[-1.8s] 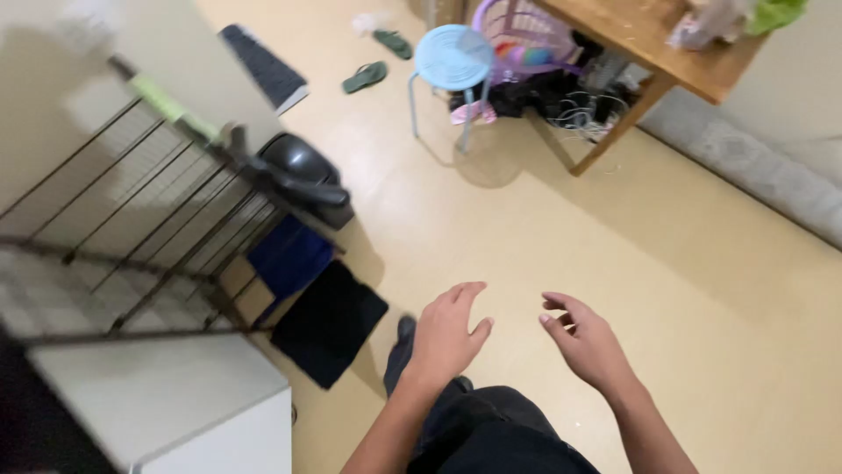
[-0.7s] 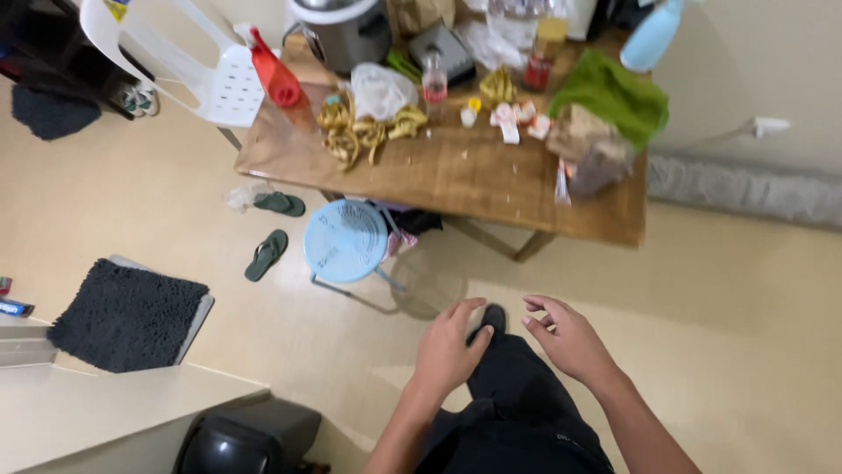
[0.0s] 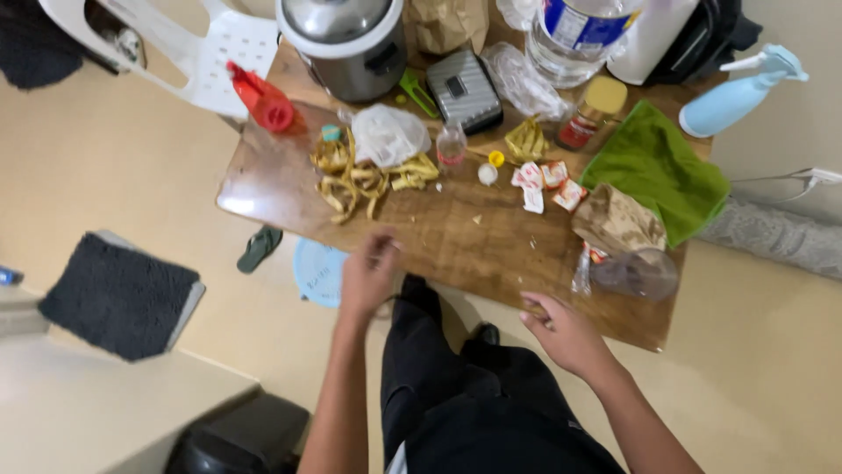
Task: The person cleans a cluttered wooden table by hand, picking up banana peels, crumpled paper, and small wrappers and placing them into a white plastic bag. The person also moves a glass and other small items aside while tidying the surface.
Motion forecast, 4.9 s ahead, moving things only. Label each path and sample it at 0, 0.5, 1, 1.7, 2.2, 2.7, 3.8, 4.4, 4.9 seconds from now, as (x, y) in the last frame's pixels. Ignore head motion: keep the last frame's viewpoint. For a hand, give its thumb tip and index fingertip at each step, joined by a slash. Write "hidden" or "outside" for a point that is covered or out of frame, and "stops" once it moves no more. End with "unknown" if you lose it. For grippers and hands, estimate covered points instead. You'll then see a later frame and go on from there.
white plastic bag: (389, 134) (386, 140) (371, 154) (367, 137) (381, 178) (373, 173) (369, 203) (331, 165) (331, 165)
orange sauce packet: hidden hidden hidden hidden hidden hidden (378, 187) (440, 186) (391, 184)
left hand: (395, 247)/(391, 236) (369, 146)/(351, 130) (358, 165)/(362, 181) (343, 146)/(346, 117) (355, 171)/(368, 178) (356, 179)/(364, 172) (340, 177)/(342, 175) (386, 169)/(389, 154) (377, 165)/(402, 161)
right hand: (525, 316)/(527, 295) (406, 203)/(420, 185) (391, 174)/(404, 155) (402, 124)/(398, 123) (396, 185)/(413, 170) (366, 189)/(374, 187) (383, 199)/(391, 186) (462, 183)/(441, 185) (411, 208)/(403, 207)

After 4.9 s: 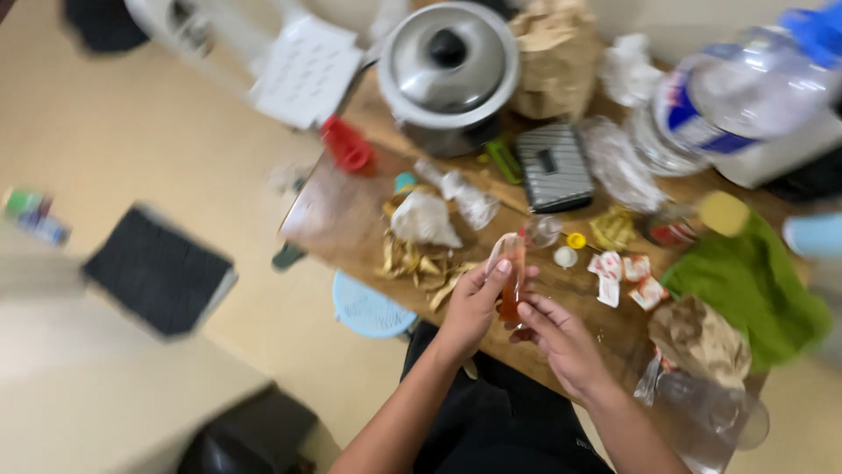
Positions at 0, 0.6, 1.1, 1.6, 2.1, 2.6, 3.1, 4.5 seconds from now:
orange sauce packet: (508, 279) outside outside outside outside outside outside outside
left hand: (504, 263)/(525, 257) outside/(331, 447) outside outside outside outside outside outside
right hand: (526, 310)/(511, 299) (384, 467)/(375, 449) outside outside outside outside outside outside

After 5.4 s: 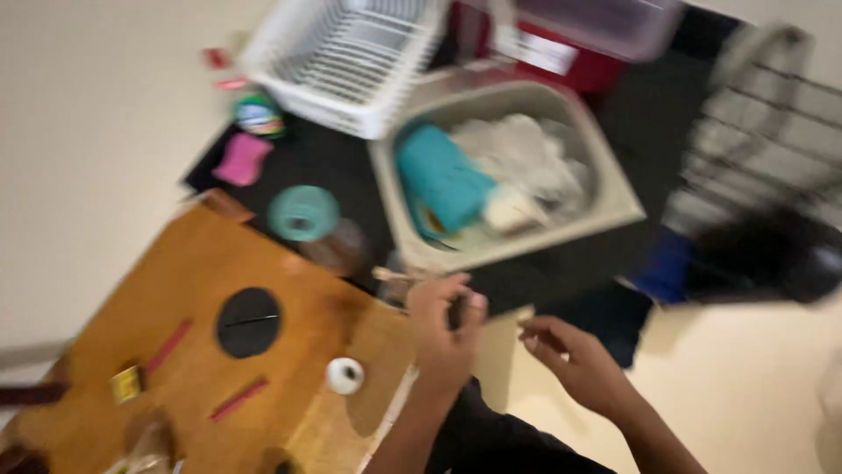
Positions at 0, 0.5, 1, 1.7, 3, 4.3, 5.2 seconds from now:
left hand: (476, 298)/(462, 285) (838, 418)/(836, 391) outside outside outside outside outside
right hand: (530, 345)/(525, 330) outside outside outside outside outside outside

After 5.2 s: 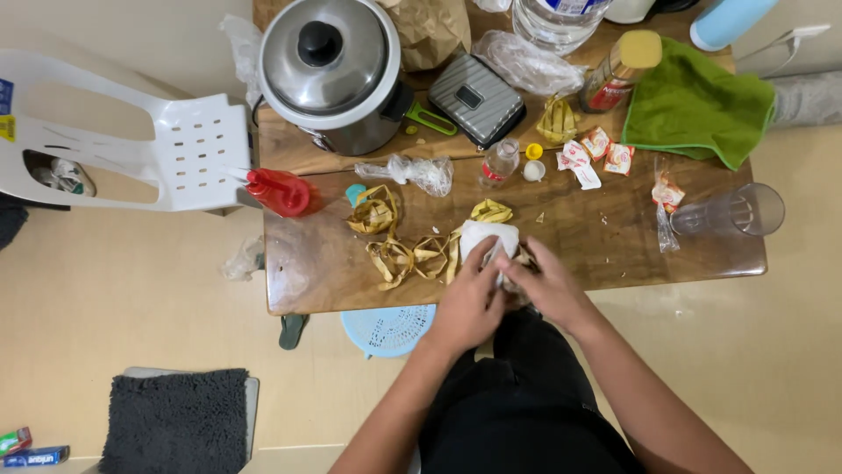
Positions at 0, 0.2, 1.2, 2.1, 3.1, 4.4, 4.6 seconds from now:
white plastic bag: (488, 246) (492, 260) (532, 275) (513, 259) (527, 261) (498, 299) (503, 300)
small crumpled brown paper bag: (518, 279) (524, 293) (558, 313) (541, 315) hidden hidden hidden
small clear bottle with red label: (499, 162) (499, 162) (499, 162) (499, 162) (499, 162) (579, 264) (548, 319)
left hand: (494, 284)/(498, 245) (488, 295)/(488, 254) (531, 292)/(535, 270) (508, 274)/(509, 257) (506, 282)/(512, 258) (468, 262)/(478, 260) (483, 263)/(491, 263)
right hand: (511, 261)/(515, 244) (513, 267)/(510, 261) (551, 267)/(535, 269) (530, 284)/(521, 263) (499, 288)/(501, 277) (623, 274)/(633, 237) (593, 334)/(593, 297)

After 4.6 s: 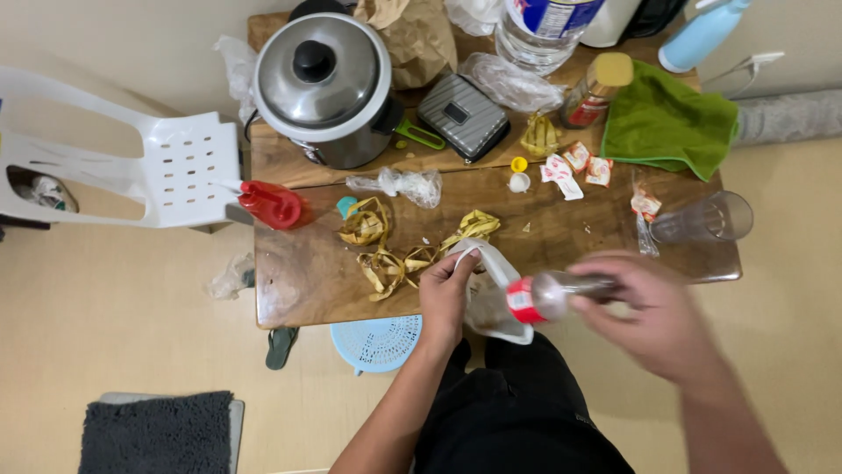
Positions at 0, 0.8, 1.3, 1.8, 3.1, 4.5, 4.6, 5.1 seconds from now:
white plastic bag: (493, 287) (488, 282) (501, 282) (493, 290) (486, 279) (512, 251) stops
clear drinking glass: (705, 219) (705, 219) (705, 219) (699, 219) (483, 164) stops
left hand: (473, 254)/(481, 255) (470, 263)/(487, 261) (450, 250)/(469, 249) (468, 267)/(484, 270) (472, 264)/(487, 262) (464, 229)/(481, 232) (458, 226)/(476, 230) (458, 232)/(476, 237)
right hand: (578, 308)/(577, 274) (485, 296)/(481, 267) (613, 258)/(632, 237) (666, 224)/(740, 216) (619, 179)/(638, 179) (538, 286)/(541, 268) (562, 286)/(562, 279) (569, 269)/(570, 261)

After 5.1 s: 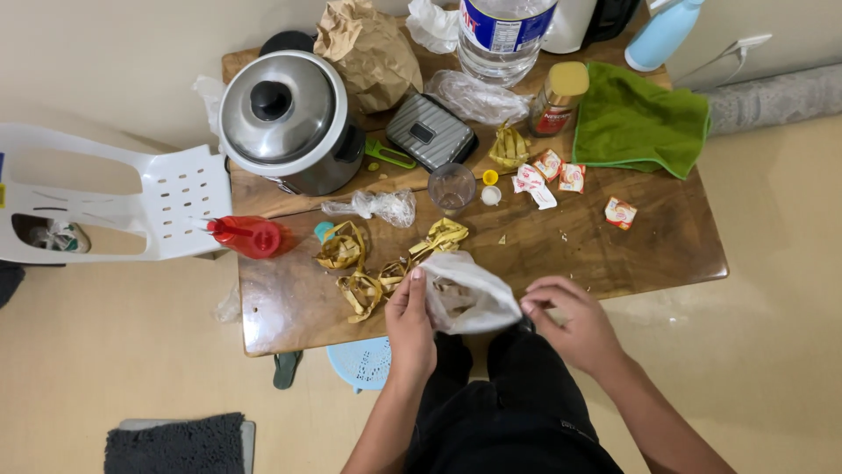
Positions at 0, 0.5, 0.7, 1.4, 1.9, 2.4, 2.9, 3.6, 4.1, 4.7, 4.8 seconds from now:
white plastic bag: (467, 294) (441, 328) (413, 340) (372, 346) (369, 350) (330, 405) (336, 399) (387, 331) (409, 294) (385, 300) (383, 301)
compact yellow peel bundle: (443, 236) (443, 236) (443, 236) (421, 269) (344, 367) (247, 435) (259, 424) (334, 361) hidden hidden hidden
tangle of long yellow peel strips: (370, 288) (370, 288) (370, 288) (370, 288) (370, 288) (370, 288) (348, 291) (451, 254) (421, 305) (411, 298) (414, 302)
left hand: (415, 275)/(436, 277) (379, 305)/(400, 292) (351, 324)/(372, 305) (318, 331)/(344, 334) (348, 331)/(364, 318) (270, 397)/(293, 367) (286, 401)/(302, 373) (346, 307)/(365, 284) (386, 315)/(398, 300) (377, 322)/(391, 304) (376, 323)/(391, 306)
right hand: (527, 308)/(528, 299) (512, 275)/(515, 256) (466, 268)/(468, 237) (455, 282)/(463, 267) (404, 368)/(399, 345) (406, 290)/(408, 262) (359, 309)/(355, 278) (447, 259)/(452, 248) (411, 316)/(410, 307) (413, 329)/(413, 307) (403, 330)/(406, 305)

